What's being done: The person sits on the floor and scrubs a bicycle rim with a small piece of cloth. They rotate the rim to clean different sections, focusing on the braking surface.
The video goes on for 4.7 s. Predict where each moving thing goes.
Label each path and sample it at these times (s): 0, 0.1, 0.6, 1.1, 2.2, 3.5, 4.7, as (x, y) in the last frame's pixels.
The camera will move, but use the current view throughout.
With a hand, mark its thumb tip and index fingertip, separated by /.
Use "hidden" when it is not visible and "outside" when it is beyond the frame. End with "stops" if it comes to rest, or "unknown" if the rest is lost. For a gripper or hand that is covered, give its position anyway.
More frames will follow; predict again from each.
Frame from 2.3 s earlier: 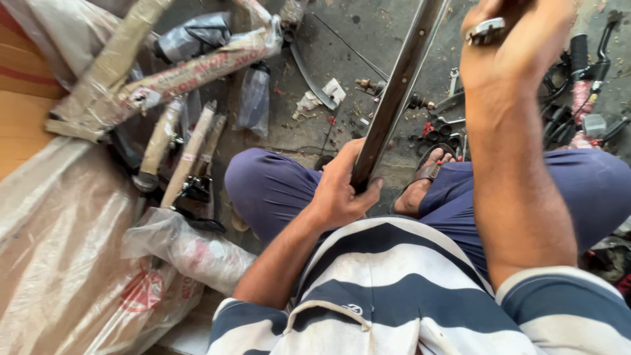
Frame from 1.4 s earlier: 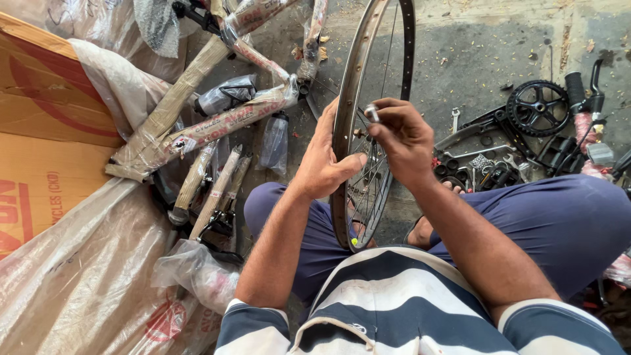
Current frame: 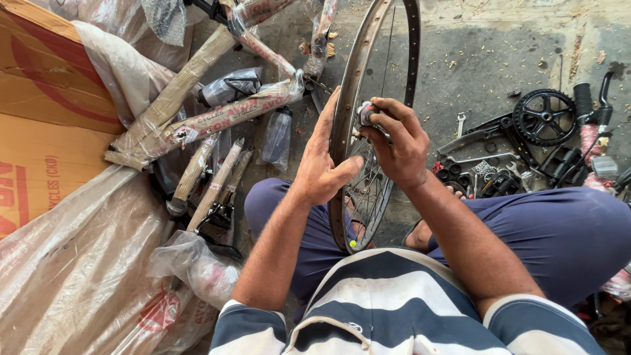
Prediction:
metal bicycle wheel rim with loose spokes: (375, 118) (374, 118) (375, 118) (374, 117) (383, 116) (392, 121) (384, 115)
small round silver spoke wrench: (367, 113) (367, 114) (367, 115) (363, 119) hidden hidden (399, 104)
left hand: (354, 165)/(339, 91) (354, 164)/(340, 91) (354, 165)/(342, 94) (355, 164)/(340, 94) (375, 168)/(362, 100) (382, 129)/(377, 114) (378, 108)/(380, 82)
right hand: (362, 126)/(373, 115) (362, 127)/(372, 113) (359, 128)/(370, 117) (356, 132)/(366, 122) (385, 103)/(377, 94) (408, 117)/(380, 122) (409, 101)/(404, 100)

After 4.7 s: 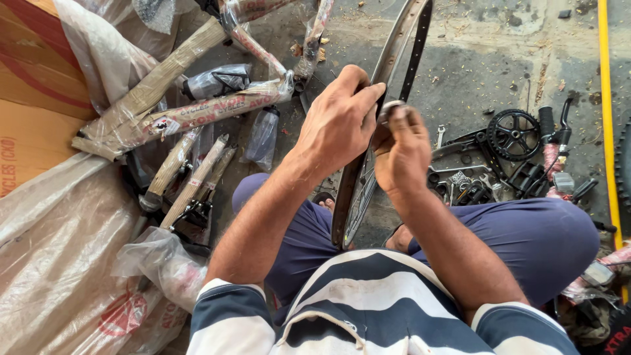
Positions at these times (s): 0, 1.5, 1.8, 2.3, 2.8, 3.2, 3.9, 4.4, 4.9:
metal bicycle wheel rim with loose spokes: (379, 118) (376, 134) (377, 131) (372, 126) (377, 127) (377, 130) (389, 134) (381, 134) (392, 132)
small round silver spoke wrench: (391, 109) (405, 120) (410, 110) hidden hidden hidden hidden hidden hidden
left hand: (376, 109)/(380, 85) (336, 160)/(330, 149) (378, 206)/(357, 142) (362, 176)/(354, 109) (369, 180)/(364, 112) (370, 176)/(358, 127) (378, 150)/(378, 130) (369, 156)/(370, 118) (392, 178)/(379, 122)
right hand: (401, 108)/(397, 106) (414, 114)/(400, 120) (413, 108)/(407, 102) (366, 146)/(365, 130) (379, 138)/(377, 123) (380, 135)/(374, 122) (379, 148)/(375, 134) (386, 144)/(375, 144) (390, 157)/(391, 138)

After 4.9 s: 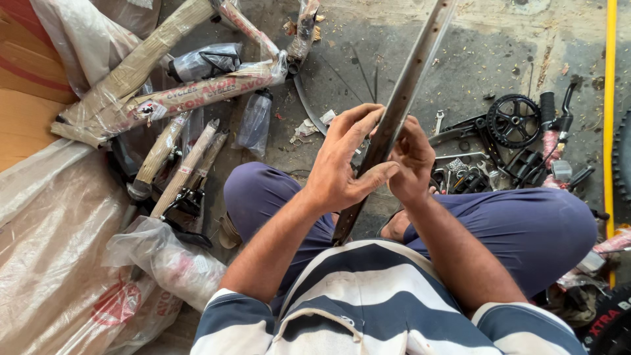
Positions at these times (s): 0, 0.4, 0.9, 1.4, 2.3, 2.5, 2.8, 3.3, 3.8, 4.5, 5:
metal bicycle wheel rim with loose spokes: (392, 120) (393, 120) (385, 121) (387, 119) (387, 131) (382, 133) (370, 147) (378, 150) (380, 130) (390, 116) (385, 118)
left hand: (392, 170)/(379, 111) (383, 167)/(375, 129) (382, 167)/(368, 138) (383, 169)/(361, 124) (385, 149)/(383, 126) (394, 139)/(372, 128) (387, 155)/(386, 121) (379, 154)/(386, 126) (393, 150)/(385, 122) (376, 150)/(386, 116) (401, 132)/(385, 124)
right hand: (389, 147)/(391, 127) (389, 121)/(374, 115) (391, 137)/(379, 122) (394, 132)/(374, 128) (405, 119)/(391, 113) (403, 132)/(389, 126) (394, 117)/(377, 127) (390, 118)/(383, 136) (383, 138)/(378, 124) (373, 140)/(370, 135) (376, 147)/(377, 152)

